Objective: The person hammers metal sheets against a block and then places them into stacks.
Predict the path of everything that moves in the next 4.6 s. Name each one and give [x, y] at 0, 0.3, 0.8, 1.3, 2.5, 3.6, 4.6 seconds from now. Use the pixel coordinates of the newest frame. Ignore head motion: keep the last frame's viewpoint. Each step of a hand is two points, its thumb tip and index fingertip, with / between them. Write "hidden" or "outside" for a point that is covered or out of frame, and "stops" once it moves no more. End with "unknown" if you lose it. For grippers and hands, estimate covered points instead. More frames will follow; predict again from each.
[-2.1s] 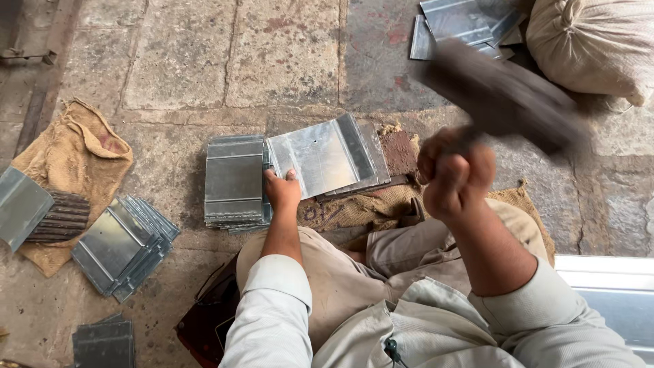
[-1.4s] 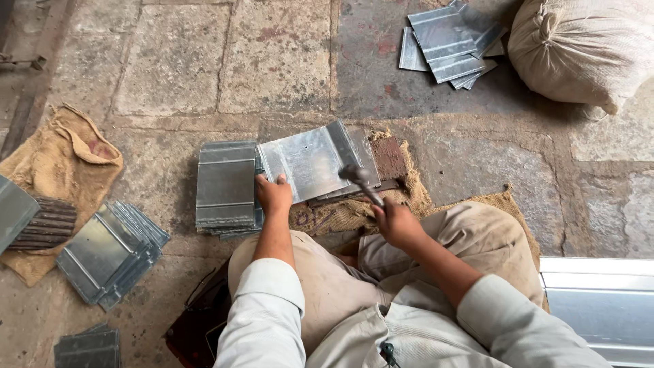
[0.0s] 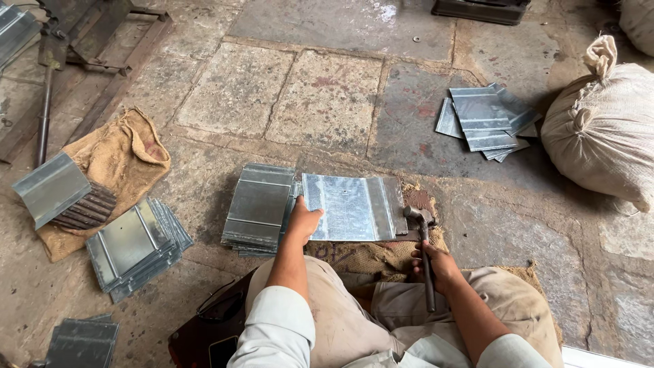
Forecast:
ball-peen hammer: [424, 237] [424, 240] [425, 243] [440, 160] [407, 197] [416, 187] [399, 210]
right hand: [427, 242]/[418, 247] [425, 243]/[416, 241] [427, 242]/[420, 249] [431, 185]/[435, 177] [411, 214]/[424, 189] [411, 209]/[420, 189] [403, 223]/[407, 206]

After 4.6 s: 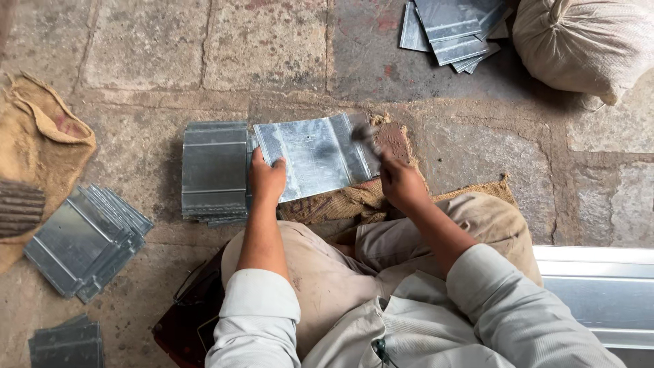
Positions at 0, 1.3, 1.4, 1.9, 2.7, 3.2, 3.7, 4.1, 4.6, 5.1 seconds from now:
ball-peen hammer: [374, 148] [393, 135] [387, 149] [387, 152] [388, 139] [400, 167] [408, 178] [410, 176] [413, 168] [527, 6]
galvanized metal sheet: [312, 156] [311, 153] [308, 151] [310, 150] [306, 153] [308, 155] [329, 153] [341, 150] [334, 166] [339, 164]
left hand: [282, 160]/[268, 149] [278, 154]/[265, 145] [278, 155]/[266, 146] [278, 154]/[267, 145] [275, 155]/[266, 145] [274, 156]/[263, 149] [283, 168]/[283, 155] [308, 167]/[277, 152] [315, 178]/[282, 148] [327, 177]/[290, 147]
right hand: [381, 161]/[382, 142] [390, 155]/[399, 132] [386, 164]/[390, 143] [386, 165]/[389, 149] [394, 162]/[402, 139] [402, 176]/[401, 180] [405, 176]/[402, 178] [406, 177]/[403, 175] [409, 178]/[407, 180] [542, 94]/[515, 83]

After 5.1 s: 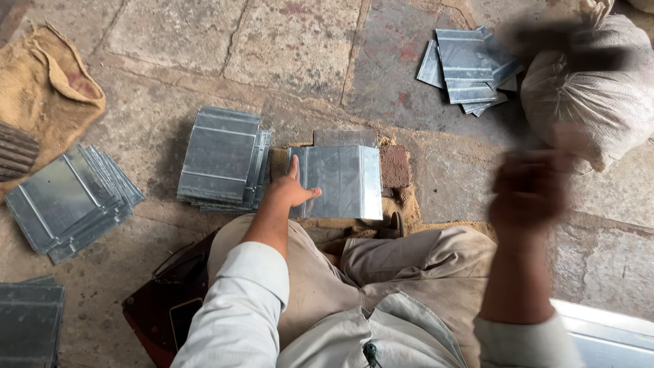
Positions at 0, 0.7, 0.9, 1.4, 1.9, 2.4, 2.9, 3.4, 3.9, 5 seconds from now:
ball-peen hammer: [552, 82] [459, 87] [638, 155] [431, 94] [380, 163] [499, 137] [597, 47] [395, 142] [471, 165] [517, 66]
left hand: [321, 191]/[291, 154] [318, 192]/[286, 156] [317, 190]/[287, 155] [318, 192]/[289, 154] [318, 191]/[289, 155] [319, 191]/[292, 156] [307, 185]/[283, 186] [313, 185]/[274, 169] [314, 187]/[281, 177] [308, 184]/[273, 171]
right hand: [549, 162]/[526, 147] [452, 136]/[462, 128] [564, 154]/[590, 134] [423, 154]/[426, 156] [392, 194]/[397, 186] [431, 173]/[433, 170] [530, 137]/[516, 150] [407, 184]/[410, 184] [435, 181]/[429, 188] [466, 152]/[470, 151]

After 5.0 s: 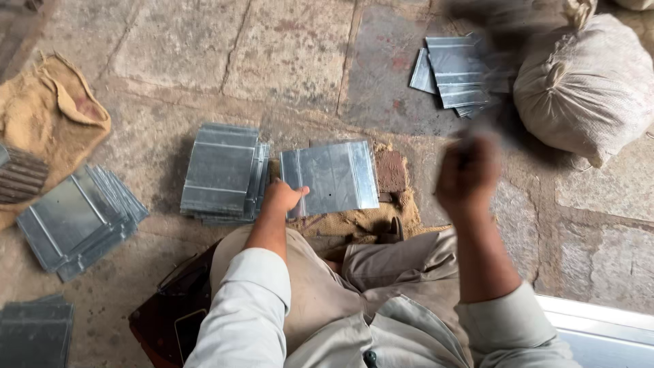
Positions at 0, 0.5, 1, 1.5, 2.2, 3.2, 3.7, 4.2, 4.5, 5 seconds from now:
ball-peen hammer: [496, 66] [377, 168] [578, 204] [587, 116] [570, 101] [484, 182] [597, 159] [394, 161] [594, 199] [456, 100]
left hand: [309, 191]/[274, 181] [310, 189]/[277, 183] [310, 188]/[275, 179] [307, 188]/[279, 187] [305, 187]/[281, 193] [306, 186]/[283, 192] [304, 185]/[282, 190] [305, 183]/[278, 185] [309, 188]/[274, 178] [307, 187]/[268, 175]
right hand: [455, 151]/[458, 149] [397, 204]/[401, 199] [459, 183]/[458, 190] [471, 170]/[469, 174] [474, 169]/[480, 169] [433, 203]/[432, 201] [514, 196]/[518, 176] [400, 186]/[400, 198] [550, 212]/[517, 184] [458, 157]/[435, 176]

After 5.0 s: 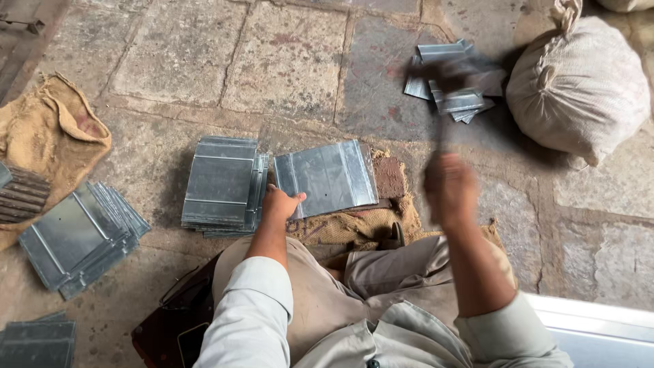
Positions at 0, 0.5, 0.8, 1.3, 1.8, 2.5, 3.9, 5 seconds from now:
ball-peen hammer: [446, 102] [365, 192] [513, 110] [386, 156] [405, 193] [403, 197] [397, 205] [368, 216]
right hand: [450, 158]/[429, 177] [377, 208]/[380, 212] [498, 170]/[462, 175] [398, 192]/[396, 206] [394, 210]/[396, 223] [398, 215]/[399, 230] [392, 231]/[392, 236] [383, 236]/[389, 243]

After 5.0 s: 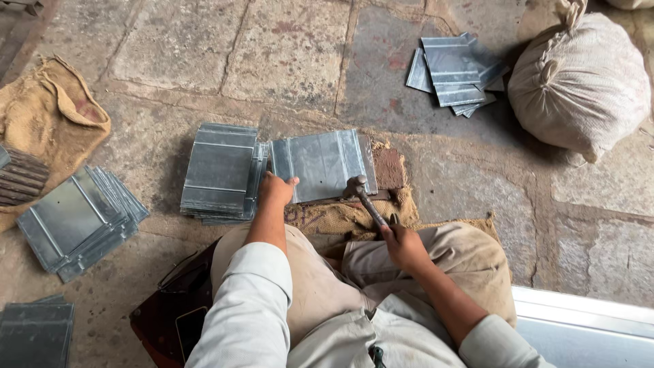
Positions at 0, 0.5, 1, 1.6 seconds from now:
ball-peen hammer: [368, 204] [380, 163] [412, 194] [404, 187]
galvanized metal sheet: [320, 166] [325, 168] [332, 161] [362, 126]
left hand: [298, 176]/[262, 169] [301, 180]/[266, 169] [291, 158]/[295, 164] [316, 138]/[328, 141]
right hand: [383, 225]/[388, 232] [385, 189]/[387, 197] [402, 205]/[404, 219] [389, 208]/[397, 219]

